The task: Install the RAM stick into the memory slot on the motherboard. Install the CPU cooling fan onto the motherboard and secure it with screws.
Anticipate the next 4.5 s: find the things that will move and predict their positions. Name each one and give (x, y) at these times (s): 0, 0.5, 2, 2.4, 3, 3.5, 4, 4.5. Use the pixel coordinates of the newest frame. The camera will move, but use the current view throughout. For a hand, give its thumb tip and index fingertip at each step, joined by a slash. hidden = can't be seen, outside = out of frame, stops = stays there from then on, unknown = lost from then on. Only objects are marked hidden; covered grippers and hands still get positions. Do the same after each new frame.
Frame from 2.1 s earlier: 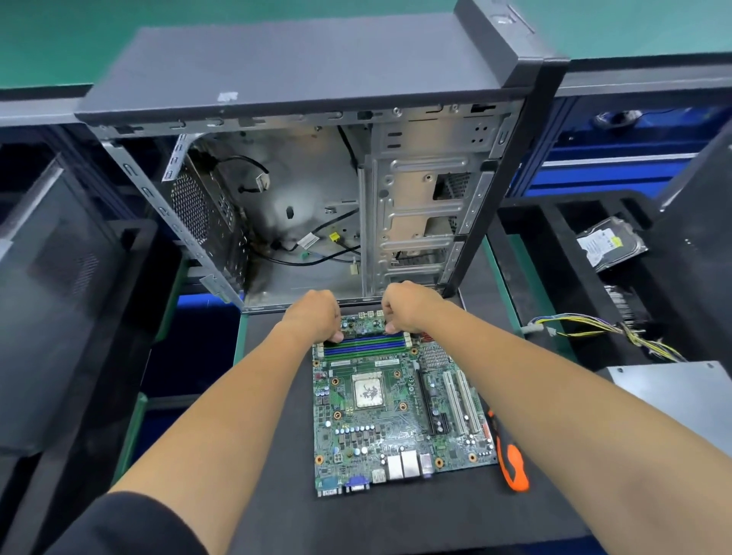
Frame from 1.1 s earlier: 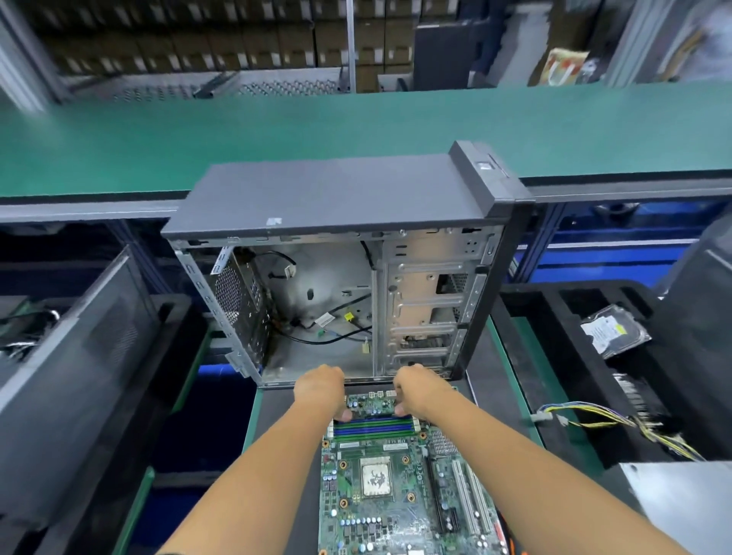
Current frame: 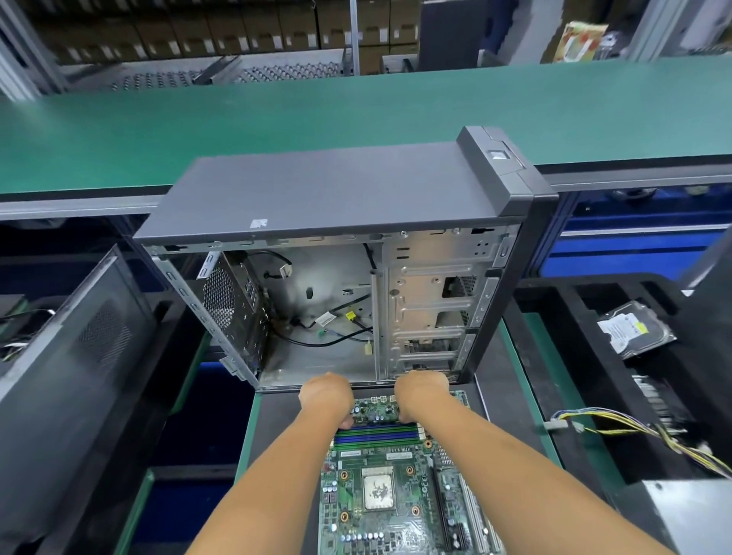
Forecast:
green RAM stick: (377, 425) (374, 422) (359, 423) stops
left hand: (340, 418)/(331, 410) (340, 417)/(332, 411) (377, 417)/(386, 412) (377, 416)/(384, 411) (376, 417)/(383, 411) (441, 391)/(445, 392) (509, 413)/(513, 417) (623, 378)/(627, 375)
right hand: (410, 406)/(413, 396) (412, 401)/(411, 397) (536, 452)/(534, 444) (538, 444)/(534, 440) (536, 439)/(533, 434) (482, 414)/(486, 415) (535, 424)/(533, 427) (636, 369)/(632, 367)

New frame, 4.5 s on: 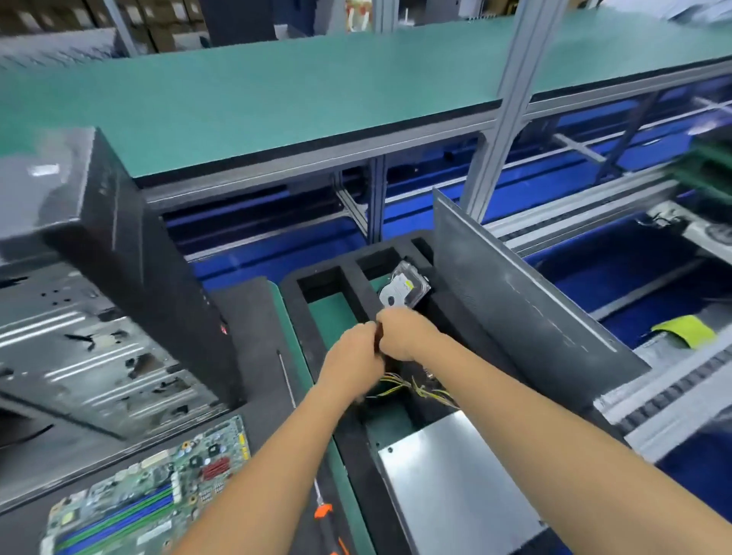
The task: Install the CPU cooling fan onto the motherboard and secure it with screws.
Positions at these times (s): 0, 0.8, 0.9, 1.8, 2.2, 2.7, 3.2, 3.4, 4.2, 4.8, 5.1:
black CPU cooling fan with heatsink: (434, 355) (446, 358) (449, 347) (278, 401) (200, 492) (79, 543) outside outside outside outside outside
left hand: (373, 349)/(376, 345) (448, 370)/(427, 323) (450, 354)/(429, 312) (291, 444)/(265, 357) (214, 546)/(195, 446) outside/(67, 501) outside/(13, 498) outside outside outside outside
right hand: (385, 335)/(383, 334) (425, 318)/(429, 327) (427, 302)/(431, 308) (290, 344)/(306, 363) (221, 421)/(241, 430) outside/(115, 490) outside/(35, 506) outside/(49, 521) outside outside outside

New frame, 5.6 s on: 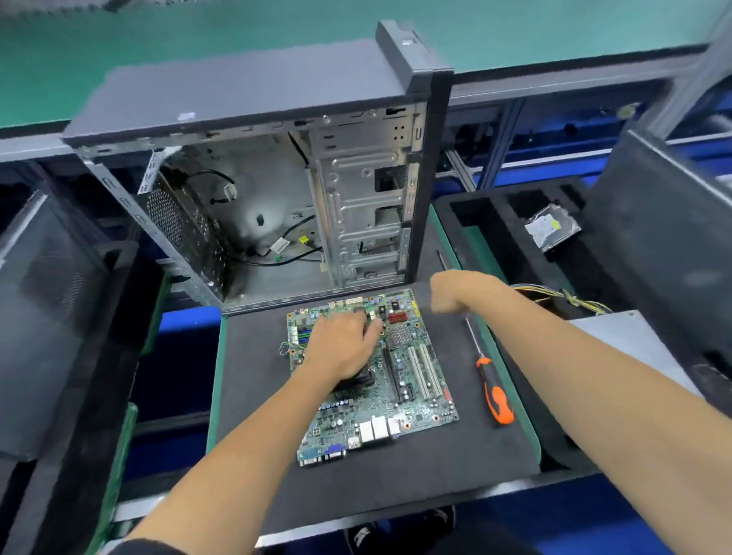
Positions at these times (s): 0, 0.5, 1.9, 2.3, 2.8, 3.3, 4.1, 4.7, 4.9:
orange and black screwdriver: (495, 394) (491, 394) (440, 232) (384, 203) (404, 140) (387, 145) (356, 163) (375, 155) (367, 159)
left hand: (378, 314)/(359, 337) (372, 319)/(361, 343) (384, 321)/(367, 337) (382, 324)/(370, 335) (357, 328)/(366, 334) (370, 336)/(364, 336) stops
right hand: (440, 305)/(442, 305) (465, 346)/(481, 353) (405, 250)/(396, 273) (341, 219)/(366, 228) (380, 64)/(379, 155) (369, 83)/(370, 163) (322, 111)/(317, 159) (341, 113)/(346, 141) (328, 128)/(336, 160)

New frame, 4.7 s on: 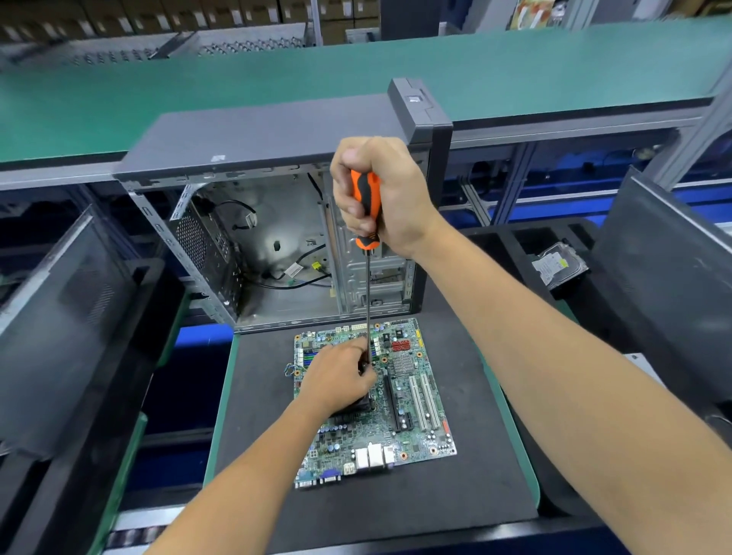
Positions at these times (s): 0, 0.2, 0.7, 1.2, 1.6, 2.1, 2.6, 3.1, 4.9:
orange and black screwdriver: (365, 206) (357, 212) (359, 207) (355, 216) (323, 212) (359, 214) (342, 218) (347, 231) (346, 219)
right hand: (345, 164)/(348, 188) (333, 177)/(338, 204) (339, 162)/(346, 181) (327, 186)/(297, 211) (300, 157)/(302, 200) (328, 184)/(303, 184) (332, 172)/(318, 182) (303, 203)/(296, 214) (307, 165)/(298, 165)

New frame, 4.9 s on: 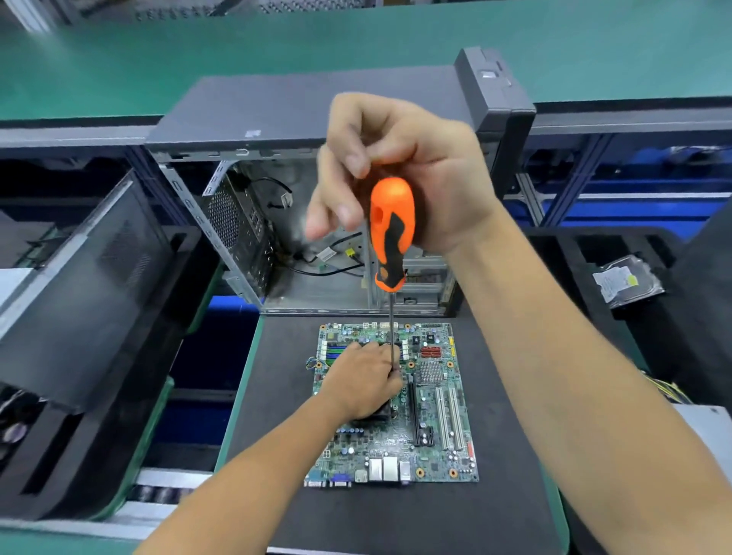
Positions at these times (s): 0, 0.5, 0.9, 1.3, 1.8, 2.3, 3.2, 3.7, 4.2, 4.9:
orange and black screwdriver: (391, 232) (397, 232) (402, 232) (407, 232) (399, 322) (403, 211) (419, 215) (399, 220) (404, 228) (387, 230)

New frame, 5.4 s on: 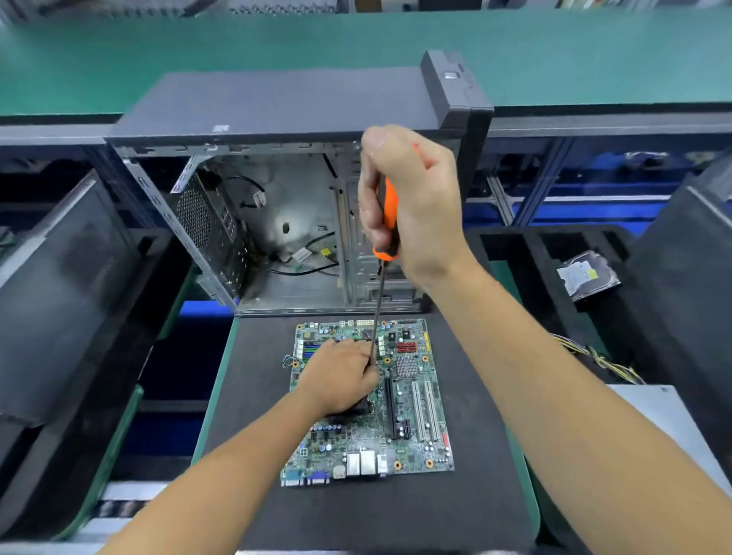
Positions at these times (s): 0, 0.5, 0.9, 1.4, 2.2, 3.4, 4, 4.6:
orange and black screwdriver: (389, 214) (389, 161) (300, 188) (237, 255) (234, 255) (233, 260) (215, 264) (219, 248)
black CPU cooling fan with heatsink: (351, 406) (348, 404) (340, 382) stops
left hand: (373, 362)/(364, 372) (373, 364)/(365, 369) (301, 370)/(299, 373) (306, 415)/(301, 408) (304, 404)/(301, 405) stops
right hand: (366, 137)/(370, 179) (369, 53)/(370, 149) (270, 71)/(276, 180) (195, 168)/(224, 250) (194, 165)/(217, 246) (192, 174)/(219, 251) (165, 218)/(168, 244) (175, 218)/(189, 238)

